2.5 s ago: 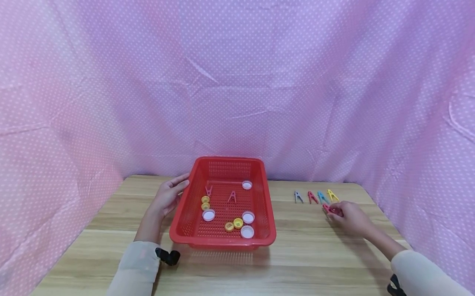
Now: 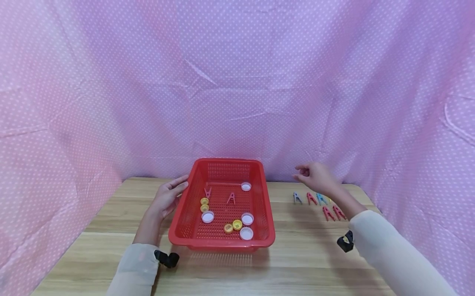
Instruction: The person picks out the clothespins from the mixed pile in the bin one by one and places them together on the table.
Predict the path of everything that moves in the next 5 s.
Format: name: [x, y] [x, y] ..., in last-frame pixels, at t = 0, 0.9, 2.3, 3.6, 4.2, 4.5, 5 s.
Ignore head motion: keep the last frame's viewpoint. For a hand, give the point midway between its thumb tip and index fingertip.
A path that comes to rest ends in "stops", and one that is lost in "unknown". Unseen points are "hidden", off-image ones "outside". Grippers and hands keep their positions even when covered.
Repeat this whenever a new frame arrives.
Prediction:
right hand: [294, 175] [254, 157] [226, 187] [226, 208] stops

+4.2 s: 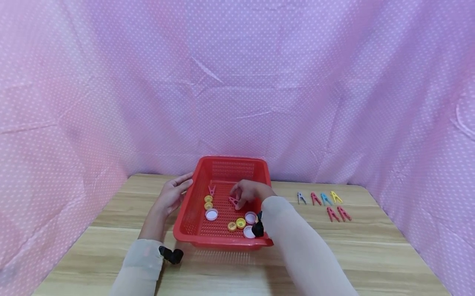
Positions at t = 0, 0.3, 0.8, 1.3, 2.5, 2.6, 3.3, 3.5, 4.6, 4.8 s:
red clothespin: [234, 201] [234, 202] [232, 203] [230, 199] [225, 180] [226, 178] [248, 170] [258, 169] [320, 199] [321, 204]
right hand: [230, 204] [230, 206] [230, 206] [228, 202] [225, 183] [227, 182] [248, 173] [258, 173] [317, 201] [320, 207]

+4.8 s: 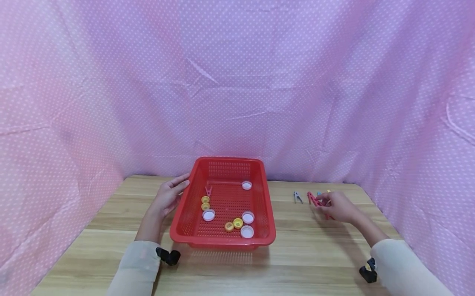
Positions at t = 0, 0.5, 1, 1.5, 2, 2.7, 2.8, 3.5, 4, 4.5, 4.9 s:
red clothespin: [317, 202] [319, 206] [318, 208] [318, 210] stops
right hand: [316, 206] [316, 212] [314, 216] [314, 216] [315, 205] [295, 170] [291, 167] [257, 155] [230, 156] [211, 171] [205, 186]

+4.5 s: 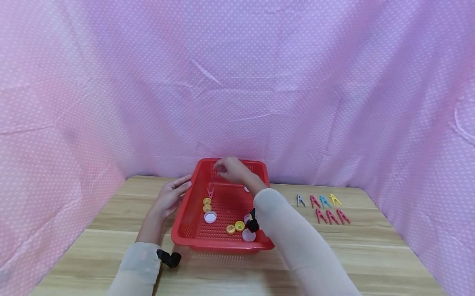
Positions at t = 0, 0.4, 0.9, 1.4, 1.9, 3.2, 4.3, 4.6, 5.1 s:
red clothespin: [210, 192] [210, 192] [212, 193] [218, 194] [215, 196] [214, 193] [228, 168] [242, 165] [278, 169]
right hand: [213, 173] [208, 188] [210, 197] [214, 199] [211, 200] [212, 197] [224, 172] [240, 169] [276, 173]

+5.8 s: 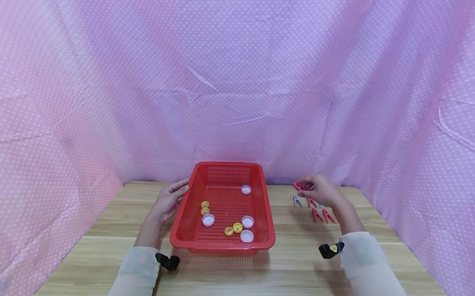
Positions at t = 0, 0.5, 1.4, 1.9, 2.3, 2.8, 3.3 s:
red clothespin: [298, 187] [301, 199] [302, 208] [302, 210] [302, 213] stops
right hand: [297, 192] [299, 202] [298, 213] [298, 217] stops

